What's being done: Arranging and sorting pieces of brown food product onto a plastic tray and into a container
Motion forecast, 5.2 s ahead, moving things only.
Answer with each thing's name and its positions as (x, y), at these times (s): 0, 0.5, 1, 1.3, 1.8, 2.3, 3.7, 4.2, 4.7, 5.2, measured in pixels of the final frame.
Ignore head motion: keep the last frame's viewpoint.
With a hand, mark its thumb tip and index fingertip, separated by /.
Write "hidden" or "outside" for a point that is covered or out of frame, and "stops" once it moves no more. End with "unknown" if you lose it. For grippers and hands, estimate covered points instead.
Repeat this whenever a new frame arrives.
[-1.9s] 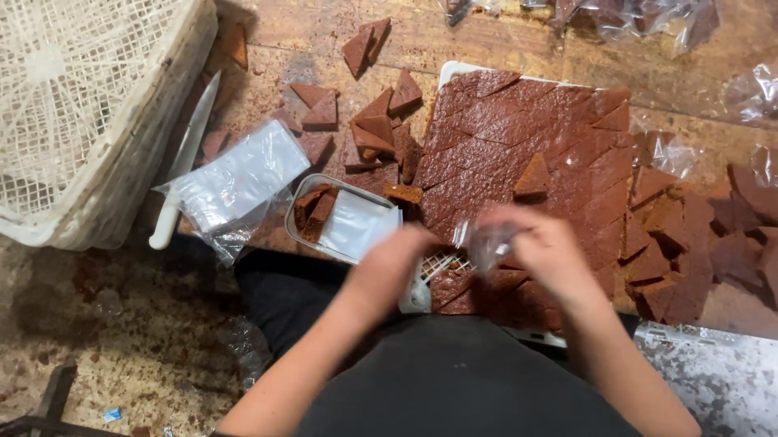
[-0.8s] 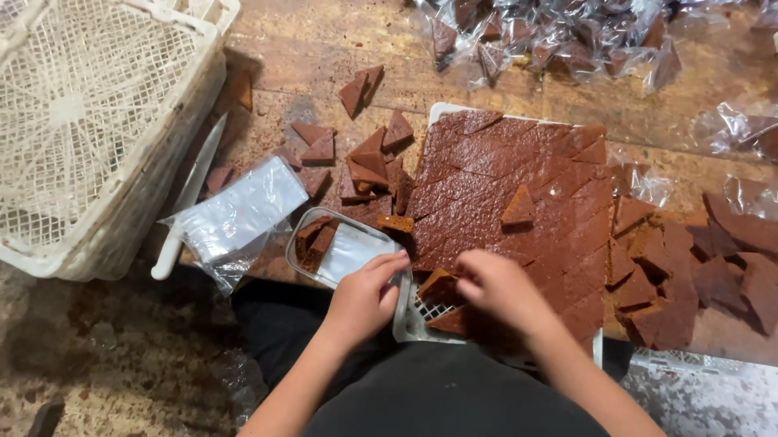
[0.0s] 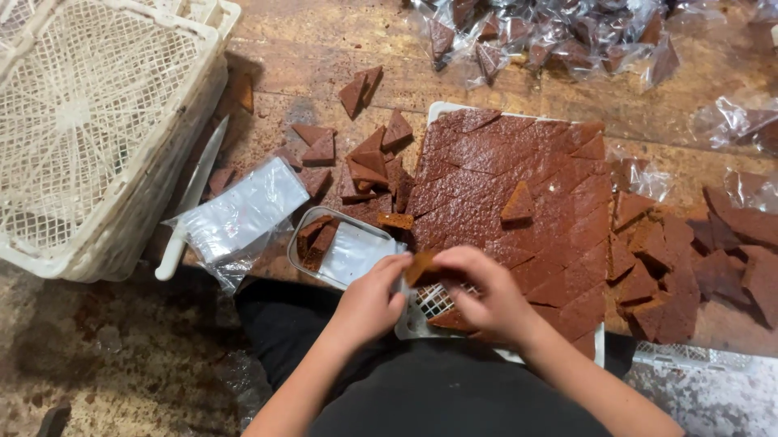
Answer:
small clear plastic bag: (401, 277) (481, 155) hidden hidden hidden hidden hidden hidden hidden hidden
brown cake triangle: (517, 204) (517, 204) (517, 204) (517, 204) (517, 204) (517, 204) (517, 204) (517, 204) (515, 204) (487, 225)
brown cake triangle: hidden (472, 314) (447, 318) (462, 293) (487, 252) (498, 211) (503, 203) (404, 225) hidden hidden
small clear plastic bag: hidden (358, 255) (376, 258) (385, 259) (385, 255) (378, 254) (377, 251) (399, 210) hidden hidden
left hand: (398, 292)/(414, 259) (385, 288)/(398, 272) (377, 266)/(371, 261) (383, 264)/(394, 243) (391, 278)/(405, 252) (381, 280)/(396, 256) (397, 276)/(390, 276) (435, 265)/(452, 234) (386, 272)/(384, 274) (394, 269)/(408, 252)
right hand: (442, 288)/(429, 261) (510, 254)/(480, 209) (464, 321)/(447, 302) (470, 318)/(458, 299) (510, 237)/(511, 224) (506, 244)/(517, 221) (495, 220)/(531, 169) (448, 281)/(440, 266) (505, 201)/(533, 191) (484, 249)/(495, 222)

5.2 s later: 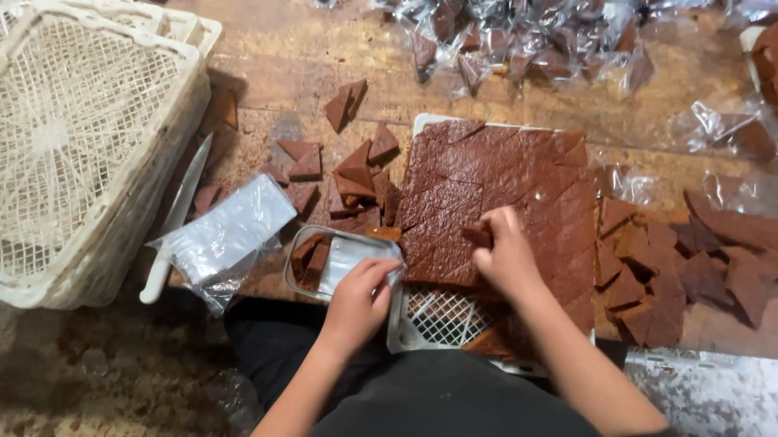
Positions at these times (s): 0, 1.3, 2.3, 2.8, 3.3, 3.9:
brown cake triangle: (478, 233) (450, 247) stops
brown cake piece with white spot: (539, 195) (539, 195) (539, 195) (535, 200) (553, 207) (420, 292)
left hand: (387, 281)/(400, 263) (374, 284)/(376, 282) (373, 285)/(377, 287) (372, 283)/(375, 286) (375, 282)/(367, 261) (414, 315)/(409, 274)
right hand: (476, 257)/(486, 230) (458, 263)/(460, 248) (567, 196)/(548, 175) (558, 206)/(526, 188) (577, 199)/(571, 179) (429, 317)/(430, 275)

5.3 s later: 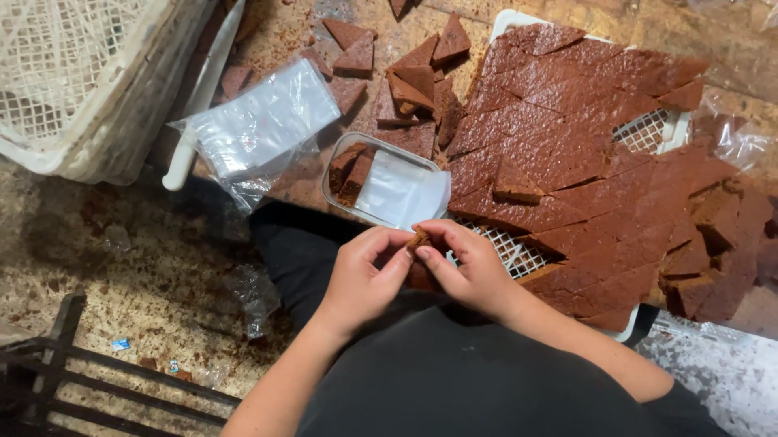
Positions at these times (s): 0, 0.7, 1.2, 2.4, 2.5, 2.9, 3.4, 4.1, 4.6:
brown cake piece with white spot: (418, 246) (442, 253) (484, 239) (473, 227) (481, 222) (480, 238) (511, 258) stops
brown cake piece with white spot: (627, 164) (627, 164) (627, 164) (627, 164) (627, 164) (627, 164) (640, 163) (577, 204) (531, 231)
left hand: (409, 250)/(418, 241) (403, 239)/(412, 230) (183, 282)/(169, 282) (462, 269)/(453, 266) (457, 284)/(457, 283) (485, 248)/(471, 245) (362, 280)/(365, 255) (385, 268)/(387, 265) (506, 256)/(495, 238)
right hand: (420, 248)/(416, 224) (449, 227)/(430, 211) (495, 237)/(465, 204) (487, 241)/(498, 194) (493, 235)/(508, 190) (479, 264)/(489, 229) (614, 161)/(648, 158) (541, 233)/(560, 195) (525, 247)/(506, 221)

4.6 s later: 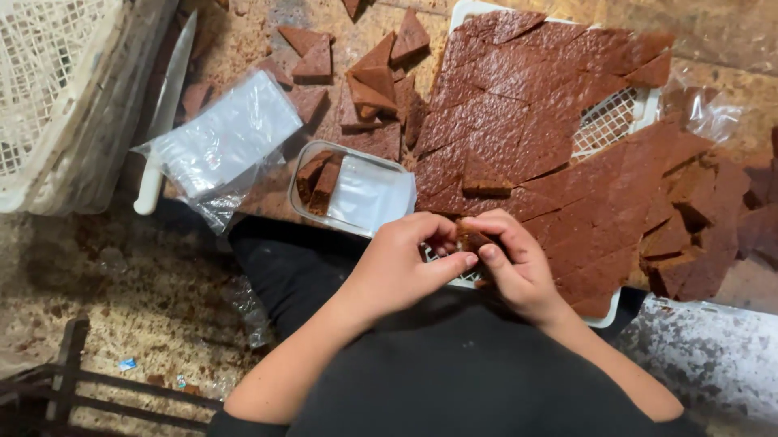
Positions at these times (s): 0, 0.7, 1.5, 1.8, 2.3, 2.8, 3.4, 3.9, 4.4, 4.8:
brown cake triangle: (485, 178) (485, 178) (485, 178) (485, 178) (485, 178) (485, 178) (485, 178) (485, 178) (454, 185) (427, 191)
brown cake piece with white spot: (472, 239) (403, 278) (463, 243) (463, 244) (475, 241) (484, 236) (450, 233) (543, 84) hidden hidden
small clear plastic bag: (374, 195) (374, 195) (374, 195) (374, 195) (374, 195) (379, 195) (430, 208) (551, 62) hidden hidden
small clear plastic bag: hidden hidden hidden hidden hidden hidden (362, 198) (373, 199) (392, 203) (416, 178)
left hand: (465, 260)/(454, 243) (403, 277)/(405, 279) (375, 252)/(371, 250) (389, 259)/(389, 248) (323, 266)/(314, 254) (398, 233)/(391, 222) (419, 237)/(440, 201) (399, 229)/(400, 221) (400, 236)/(411, 196) (449, 239)/(469, 202)
right hand: (485, 249)/(466, 223) (419, 261)/(407, 259) (479, 230)/(472, 222) (479, 230)/(473, 221) (475, 278)/(477, 218) (496, 247)/(493, 217) (454, 243)/(463, 230) (523, 172)/(562, 134) (473, 227)/(469, 202) (455, 239)/(467, 249)

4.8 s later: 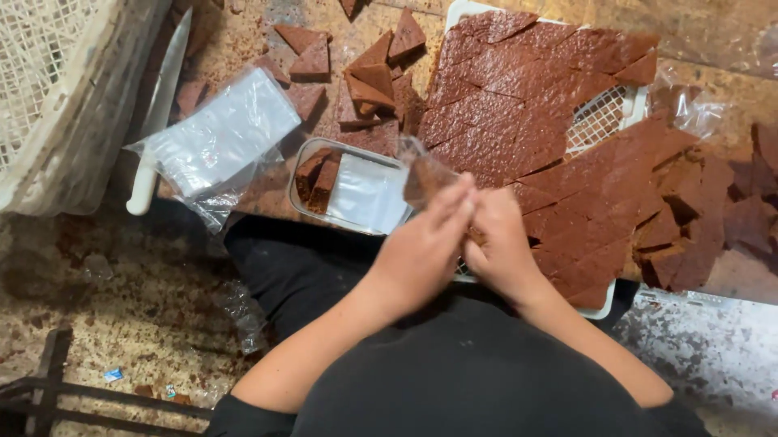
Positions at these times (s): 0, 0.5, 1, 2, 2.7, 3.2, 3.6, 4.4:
brown cake piece with white spot: (483, 246) (483, 246) (466, 184) (441, 190) hidden hidden hidden hidden
small clear plastic bag: (367, 193) (380, 187) (380, 186) (427, 185) hidden hidden hidden hidden
brown cake triangle: hidden hidden hidden hidden (502, 158) (513, 164) (509, 155) (471, 165)
left hand: (452, 227)/(472, 188) (404, 228)/(404, 215) (392, 214)/(405, 207) (438, 244)/(466, 214) (382, 217)/(384, 209) (381, 215)/(374, 214) (383, 219)/(377, 218) (375, 225)/(371, 224)
right hand: (457, 227)/(468, 237) (515, 211)/(516, 185) (476, 201)/(486, 176) (463, 210)/(436, 176) (505, 174)/(519, 124) (529, 177)/(527, 160) (490, 211)/(484, 187) (486, 168)/(477, 154)

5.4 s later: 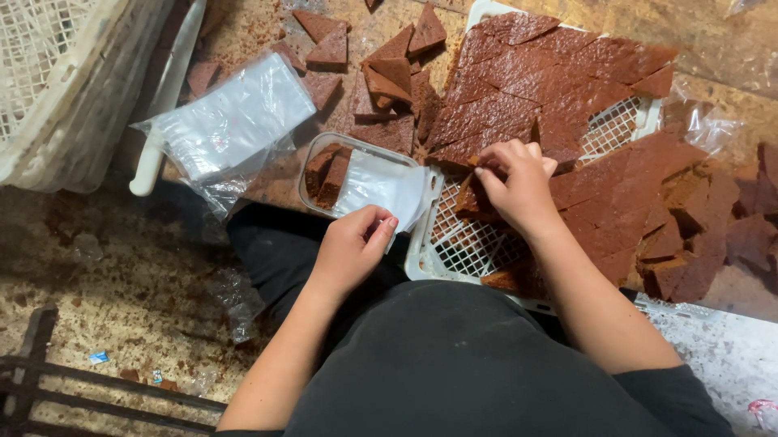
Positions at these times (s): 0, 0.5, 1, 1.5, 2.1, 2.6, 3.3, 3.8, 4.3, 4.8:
small clear plastic bag: (389, 192) (393, 192) (471, 184) hidden hidden hidden hidden hidden hidden hidden
brown cake triangle: (473, 200) (473, 200) (479, 193) (486, 185) (531, 156) (478, 193) hidden hidden hidden hidden
small clear plastic bag: hidden hidden (386, 190) (405, 190) (421, 193) (491, 202) hidden hidden hidden hidden
brown cake triangle: hidden hidden hidden hidden (479, 185) (480, 184) (483, 183) (461, 196) hidden hidden
small clear plastic bag: hidden hidden hidden hidden hidden (400, 192) (413, 192) (446, 164) hidden hidden
brown cake triangle: hidden hidden hidden hidden hidden hidden hidden hidden (511, 211) (461, 218)
small clear plastic bag: hidden hidden hidden hidden hidden hidden hidden (386, 191) (402, 192) (418, 192)
left hand: (392, 222)/(394, 223) (390, 219)/(391, 207) (452, 238)/(488, 218) (405, 212)/(409, 205) (417, 214)/(437, 180) (474, 246)/(510, 239) (416, 209)/(443, 184) (447, 212)/(478, 168) (420, 229)/(424, 222) (426, 224)/(455, 186)
right hand: (479, 175)/(480, 163) (506, 188)/(524, 154) (503, 207)/(487, 184) (490, 217)/(485, 168) (551, 187)/(568, 169) (514, 211)/(498, 189) (483, 204)/(484, 167) (479, 224)/(467, 202) (544, 161)/(567, 134) (499, 221)/(487, 209)

